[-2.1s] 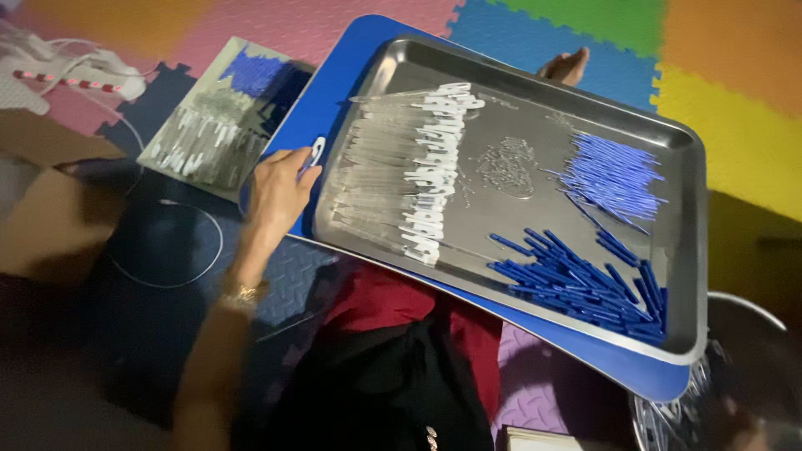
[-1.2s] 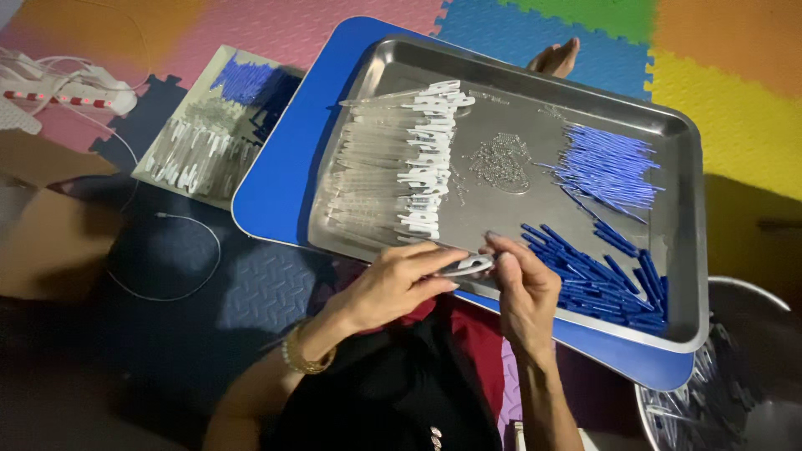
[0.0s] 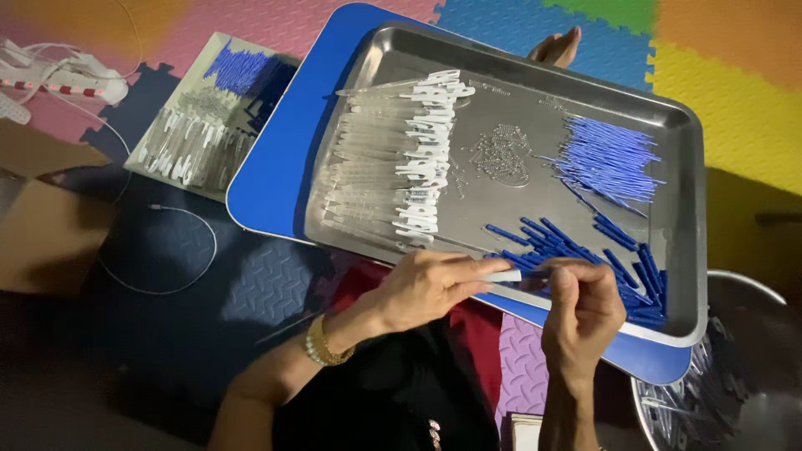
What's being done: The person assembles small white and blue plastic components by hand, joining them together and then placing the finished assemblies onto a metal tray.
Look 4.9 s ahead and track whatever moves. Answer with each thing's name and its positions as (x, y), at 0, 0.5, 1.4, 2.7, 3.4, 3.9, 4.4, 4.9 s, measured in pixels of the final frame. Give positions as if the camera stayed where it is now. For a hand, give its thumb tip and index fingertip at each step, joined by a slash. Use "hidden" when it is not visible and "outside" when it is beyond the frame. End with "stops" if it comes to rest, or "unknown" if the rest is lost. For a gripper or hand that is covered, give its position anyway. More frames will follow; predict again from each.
clear pen barrel with white clip: (482, 278) (474, 276) (482, 273) (467, 252) (474, 256) (482, 264) (487, 272) (488, 277)
dark blue plastic tube: (539, 274) (579, 271) (549, 268) hidden hidden hidden hidden hidden
dark blue plastic tube: hidden hidden hidden hidden (531, 272) (549, 270) (565, 272) (553, 276)
left hand: (489, 290)/(508, 259) (478, 289)/(500, 260) (489, 274)/(516, 260) (480, 259)/(492, 241) (504, 268)/(502, 258) (507, 283)/(516, 262) (505, 292)/(524, 259) (501, 291)/(522, 266)
right hand: (560, 268)/(552, 274) (630, 258)/(617, 274) (621, 263)/(590, 257) (524, 240)/(525, 238) (521, 280)/(526, 267) (570, 274)/(573, 261) (581, 280)/(585, 259) (561, 281)/(572, 252)

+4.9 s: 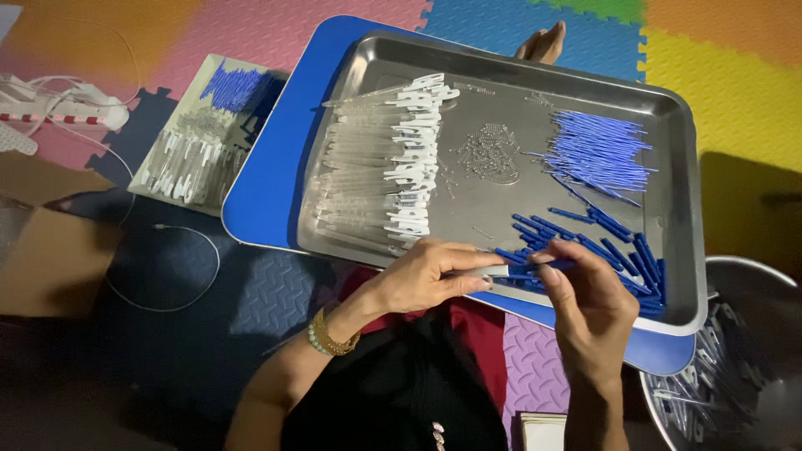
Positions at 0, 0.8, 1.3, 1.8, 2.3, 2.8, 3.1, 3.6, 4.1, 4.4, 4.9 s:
clear pen barrel with white clip: (474, 273) (489, 267) (491, 264) (515, 269) (511, 276) (506, 282) (502, 281) (502, 272) (497, 282) stops
left hand: (487, 287)/(507, 261) (502, 284)/(517, 260) (505, 277)/(522, 252) (520, 282)/(540, 261) (529, 279)/(544, 265) (522, 259)/(535, 261) (522, 253)/(529, 265) (524, 249)/(537, 257) (524, 265)/(534, 272) (523, 263)/(534, 271) (516, 257)/(524, 273)
right hand: (544, 273)/(554, 243) (535, 261)/(567, 252) (530, 274)/(529, 257) (509, 300)/(525, 261) (554, 296)/(568, 251) (566, 247)/(561, 217) (564, 246)/(554, 224) (574, 251)/(563, 226) (553, 246)/(548, 244) (558, 240)/(552, 244) (560, 242)/(552, 245)

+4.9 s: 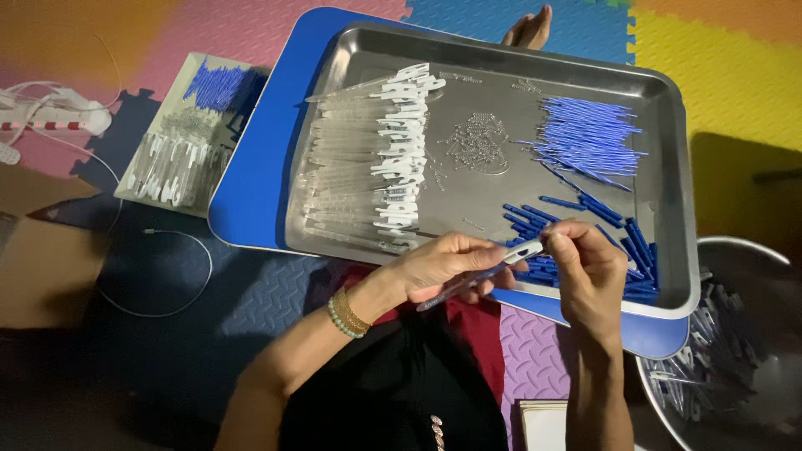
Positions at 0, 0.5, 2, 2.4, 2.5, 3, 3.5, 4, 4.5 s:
thin blue pen refill: hidden hidden hidden hidden hidden (558, 173) (547, 170) (512, 173) (526, 184)
left hand: (505, 252)/(515, 267) (505, 251)/(501, 274) (531, 269)/(544, 259) (475, 178)/(481, 169) (476, 185)/(484, 180) (464, 181)/(470, 180) (514, 206)/(513, 191) (512, 186)/(514, 184) (502, 188)/(502, 184)
right hand: (550, 234)/(542, 237) (539, 239)/(532, 244) (707, 281)/(697, 287) (779, 308)/(780, 302) (754, 284)/(756, 276) (557, 186)/(572, 178) (552, 183)/(557, 175) (515, 191)/(519, 187) (524, 198)/(525, 197)

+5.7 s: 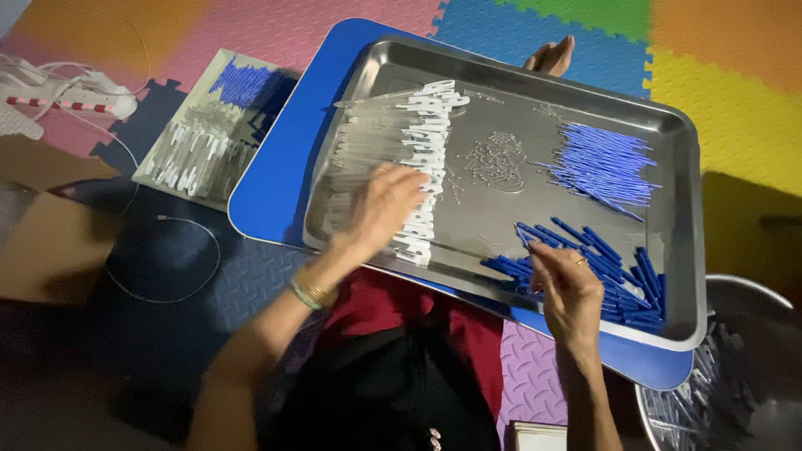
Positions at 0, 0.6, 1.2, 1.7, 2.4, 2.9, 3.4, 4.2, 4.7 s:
thin blue pen refill: (525, 243) (471, 226) hidden hidden hidden hidden hidden hidden hidden
clear pen barrel with white clip: hidden (430, 211) (479, 240) (465, 250) (475, 239) (484, 239) (490, 252) (493, 259) (494, 259)
dark blue plastic tube: hidden hidden hidden hidden (526, 234) (521, 253) (567, 249) (560, 256) (552, 255)
left hand: (426, 200)/(431, 186) (423, 214)/(426, 208) (476, 244)/(487, 234) (476, 233)/(493, 220) (483, 248)/(493, 226) (490, 251)/(493, 239) (493, 268)/(506, 243) (493, 278)/(507, 250) (498, 278)/(511, 254)
right hand: (531, 260)/(530, 245) (494, 240)/(480, 231) (540, 221)/(537, 195) (569, 248)/(564, 236) (541, 239)/(546, 228) (525, 265)/(533, 252) (601, 250)/(594, 244) (568, 253)/(569, 249) (550, 249)/(573, 250)

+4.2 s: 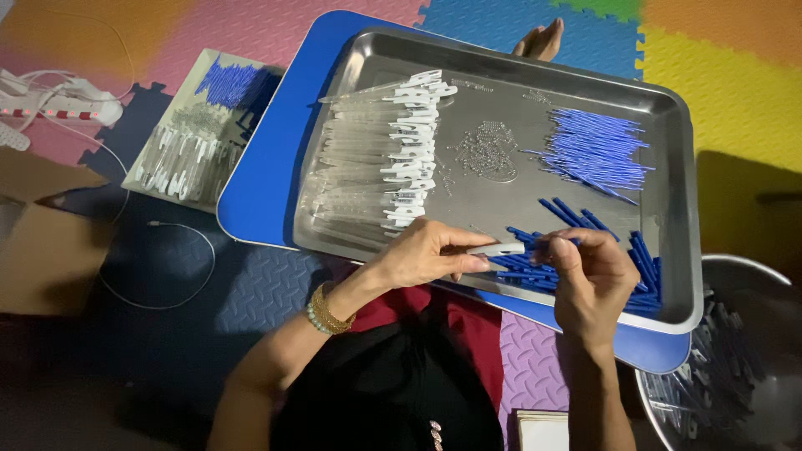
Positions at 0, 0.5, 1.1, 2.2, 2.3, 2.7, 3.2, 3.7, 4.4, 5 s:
clear pen barrel with white clip: (484, 251) (485, 250) (515, 253) hidden hidden hidden hidden hidden hidden hidden
thin blue pen refill: hidden hidden hidden (612, 195) (612, 195) (600, 196) (521, 236) (517, 238) (505, 234) (504, 230)
left hand: (484, 269)/(497, 241) (489, 269)/(502, 244) (507, 255)/(519, 245) (476, 239)/(474, 225) (477, 236)/(477, 224) (489, 222)/(492, 214) (487, 193)/(491, 191) (487, 196)/(491, 192) (496, 221)/(503, 218) (395, 182)/(394, 169)
right hand: (559, 240)/(560, 236) (540, 238)/(564, 237) (551, 253)/(549, 224) (632, 231)/(638, 220) (619, 217)/(626, 202) (610, 203)/(617, 203) (542, 259)/(540, 254) (532, 260)/(531, 255) (517, 255)/(514, 251) (516, 252)/(515, 247)

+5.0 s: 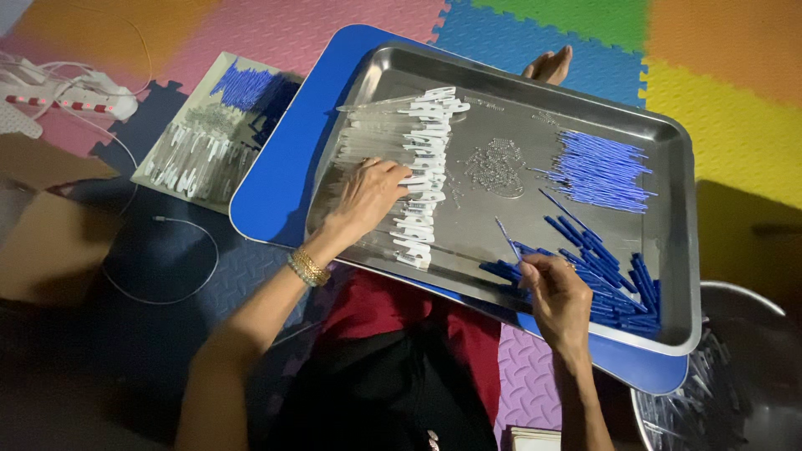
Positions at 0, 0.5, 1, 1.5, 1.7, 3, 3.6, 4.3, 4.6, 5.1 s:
thin blue pen refill: (511, 243) (492, 243) (493, 260) hidden hidden hidden hidden hidden hidden hidden
clear pen barrel with white clip: hidden (400, 199) (443, 240) (447, 237) (438, 232) (463, 253) (469, 256) (479, 265) (478, 271) (484, 269)
dark blue plastic tube: hidden hidden hidden hidden hidden (512, 274) (528, 276) (550, 271) stops
left hand: (405, 191)/(406, 178) (418, 211)/(424, 194) (451, 247)/(462, 234) (457, 258)/(468, 226) (451, 242)/(457, 199) (494, 270)/(486, 266) (502, 272)/(506, 268) (492, 282)/(506, 262) stops
right hand: (522, 266)/(522, 261) (511, 263)/(507, 256) (537, 271)/(519, 268) (558, 195)/(514, 167) (462, 205)/(464, 197) (510, 284)/(507, 272) (547, 283)/(542, 271) (576, 271)/(565, 267) (565, 276)/(557, 259) (557, 274)/(557, 259)

